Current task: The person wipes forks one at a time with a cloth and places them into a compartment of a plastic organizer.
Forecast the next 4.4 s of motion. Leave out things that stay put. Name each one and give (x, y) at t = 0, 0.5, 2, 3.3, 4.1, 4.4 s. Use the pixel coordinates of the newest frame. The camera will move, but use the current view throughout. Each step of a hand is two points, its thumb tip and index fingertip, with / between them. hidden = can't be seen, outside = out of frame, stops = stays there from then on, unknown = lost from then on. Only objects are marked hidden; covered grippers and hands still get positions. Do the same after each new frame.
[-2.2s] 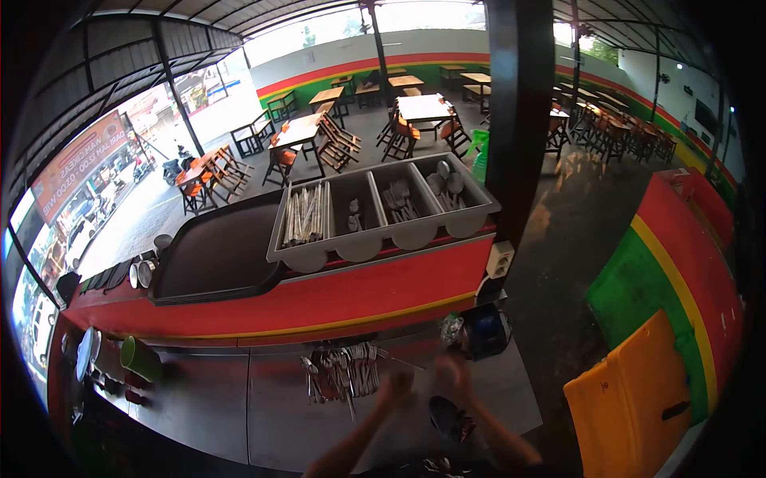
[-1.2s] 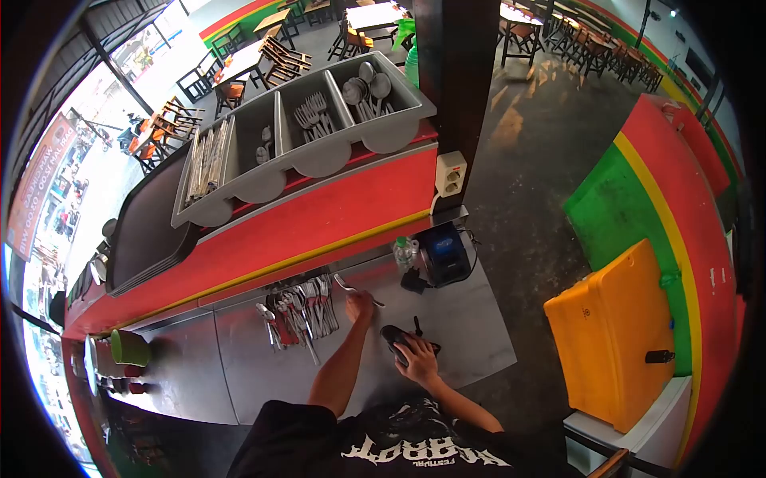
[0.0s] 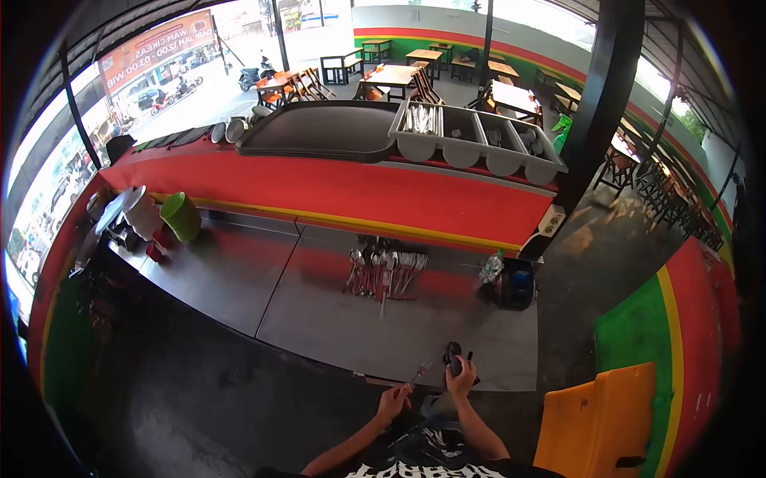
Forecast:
dark gray and pink cloth: (456, 360) (414, 378) (381, 396) (387, 396) (429, 365) (435, 381)
metal fork: (414, 379) hidden (407, 369) (383, 369) (412, 385) (418, 391)
left hand: (407, 388)/(409, 395) (409, 388)/(414, 391) (395, 392)/(400, 389) (384, 382)/(393, 381) (400, 404)/(410, 403) (402, 409)/(414, 410)
right hand: (450, 365)/(458, 357) (415, 382)/(421, 374) (392, 394)/(392, 388) (394, 401)/(396, 394) (447, 352)/(448, 346) (457, 369)/(450, 366)

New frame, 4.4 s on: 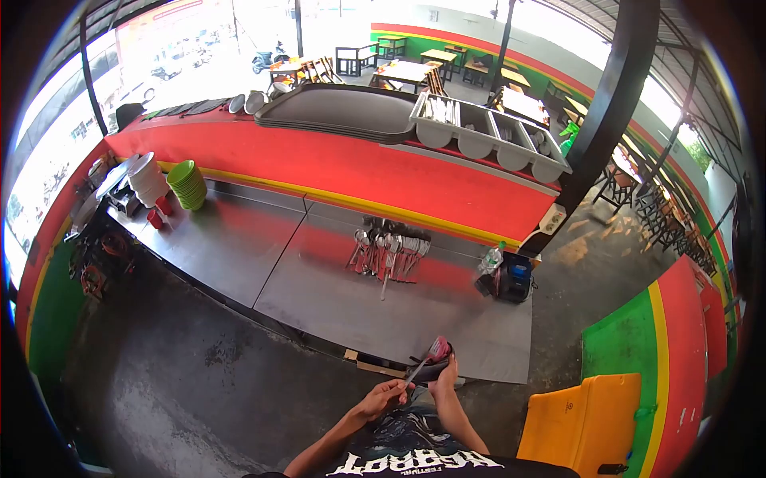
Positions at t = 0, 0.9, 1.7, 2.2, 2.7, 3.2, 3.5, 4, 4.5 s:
dark gray and pink cloth: (433, 361) (407, 373) (436, 354) (431, 341) (469, 347) (396, 359) (414, 339) (460, 307) (438, 326)
metal fork: (420, 366) (438, 350) (393, 333) (418, 358) (449, 355) (448, 340) (446, 331) (460, 336) (507, 243)
left hand: (402, 385)/(413, 386) (413, 379)/(418, 387) (391, 357)/(396, 365) (416, 370)/(414, 378) (419, 380)/(420, 388) (432, 363)/(433, 359) (421, 362)/(419, 369) (437, 357)/(433, 368) (495, 267)/(497, 278)
right hand: (454, 353)/(447, 349) (420, 362)/(415, 364) (449, 345)/(442, 345) (435, 341)/(440, 336) (488, 332)/(485, 332) (412, 371)/(417, 363) (439, 342)/(446, 337) (476, 303)/(475, 298) (510, 250)/(500, 251)

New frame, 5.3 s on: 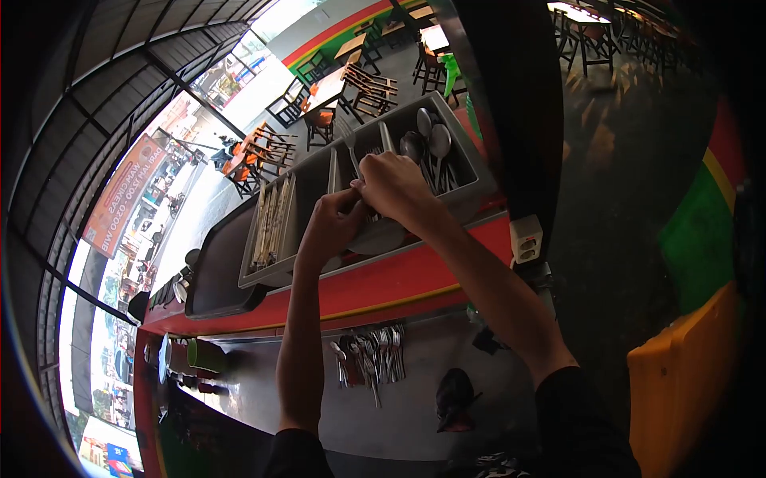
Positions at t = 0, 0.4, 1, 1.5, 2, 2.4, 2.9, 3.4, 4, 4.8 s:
dark gray and pink cloth: (455, 398) (455, 398) (467, 397) (470, 400) (476, 383) (484, 382) (486, 402) (470, 428) (524, 387) (489, 416)
metal fork: (354, 160) (357, 185) hidden hidden hidden hidden hidden hidden hidden hidden
metal fork: hidden hidden hidden (371, 364) (398, 379) (422, 420) (447, 430) (461, 438) (493, 445) (486, 430)
left hand: (369, 197)/(368, 202) (363, 193)/(352, 218) (394, 391)/(393, 388) (382, 375)/(376, 371) (395, 389)/(392, 388) (415, 433)/(420, 441) (441, 445)/(448, 444) (456, 456)/(462, 453) (477, 469)/(486, 461) (479, 457)/(482, 450)
right hand: (355, 183)/(375, 186) (357, 159)/(372, 156) (424, 426)/(426, 406) (422, 426)/(425, 408) (442, 405)/(446, 392) (444, 420)/(447, 410) (470, 432)/(469, 421) (459, 465)/(452, 455) (519, 410)/(525, 397) (481, 460)/(477, 447)

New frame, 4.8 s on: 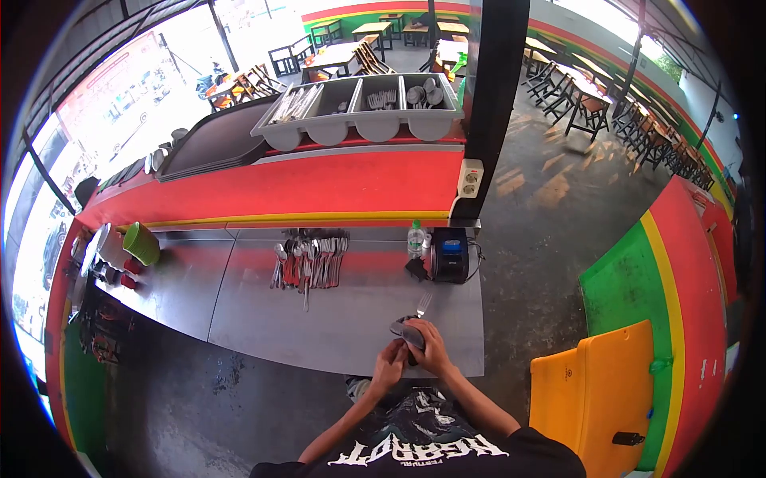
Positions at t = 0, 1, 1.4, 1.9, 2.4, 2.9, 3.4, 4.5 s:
dark gray and pink cloth: (409, 335) (415, 337) (405, 338) (441, 344) (476, 361) (404, 360) (384, 337) (277, 290)
metal fork: (415, 320) (422, 315) (413, 311) (429, 350) (446, 376) (396, 334) (379, 351) (316, 269)
left hand: (406, 347)/(408, 344) (404, 340)/(408, 353) (402, 350)/(408, 354) (415, 375)/(409, 383) (419, 390)/(409, 399) (392, 355)/(398, 362) (371, 367)/(366, 376) (294, 291)/(295, 306)
right hand: (411, 344)/(410, 324) (424, 337)/(420, 328) (404, 335)/(405, 329) (436, 331)/(442, 329) (489, 341)/(486, 343) (403, 361)/(413, 349) (385, 339)/(391, 325) (306, 285)/(303, 283)

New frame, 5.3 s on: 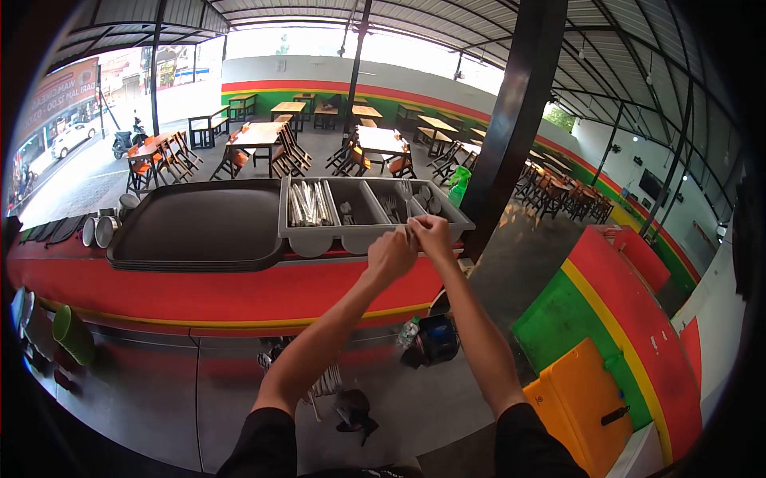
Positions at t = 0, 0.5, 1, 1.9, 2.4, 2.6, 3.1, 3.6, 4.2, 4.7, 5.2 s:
dark gray and pink cloth: (353, 410) (353, 410) (350, 414) (347, 414) (349, 415) (355, 405) (347, 425) (369, 405) (393, 384) (367, 399) (397, 399)
metal fork: hidden hidden hidden (318, 368) (321, 379) (342, 410) (365, 420) (360, 426) (354, 407) (357, 413) (388, 404)
left hand: (415, 236)/(400, 239) (405, 241)/(393, 238) (326, 410)/(317, 404) (326, 378)/(319, 373) (324, 393)/(320, 395) (341, 418)/(339, 417) (359, 442)/(359, 434) (355, 436)/(357, 439) (349, 418)/(351, 421) (351, 421)/(351, 425) (365, 420)/(368, 428)
right hand: (409, 219)/(411, 223) (413, 213)/(416, 210) (354, 440)/(355, 416) (360, 438)/(357, 415) (361, 434)/(361, 417) (369, 412)/(371, 407) (360, 438)/(353, 421) (374, 416)/(380, 403) (402, 394)/(407, 381) (373, 409)/(376, 393) (408, 401)/(405, 393)

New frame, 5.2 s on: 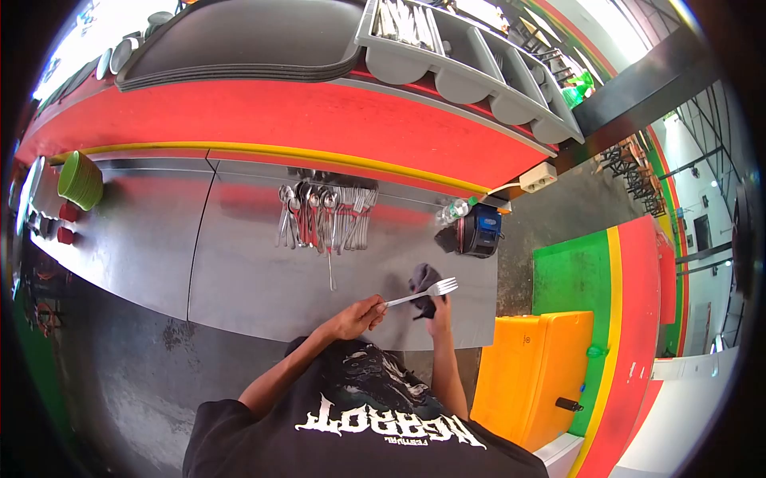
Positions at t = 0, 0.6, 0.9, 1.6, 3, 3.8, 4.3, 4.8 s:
dark gray and pink cloth: (424, 288) (386, 302) (381, 293) (377, 281) (418, 286) (362, 304) stops
metal fork: (415, 295) (392, 280) (353, 284) (365, 299) (386, 313) (407, 295) (439, 245) (532, 79)
left hand: (383, 306)/(381, 315) (372, 308)/(365, 327) (351, 287)/(354, 306) (360, 311)/(348, 329) (368, 334)/(352, 348) (381, 314)/(376, 333) (418, 277)/(419, 269) (527, 104)/(525, 111)
right hand: (431, 292)/(431, 280) (384, 299)/(381, 285) (375, 293)/(382, 282) (380, 275)/(390, 265) (410, 282)/(421, 273) (394, 307)/(381, 305) (425, 256)/(417, 251) (530, 87)/(518, 85)

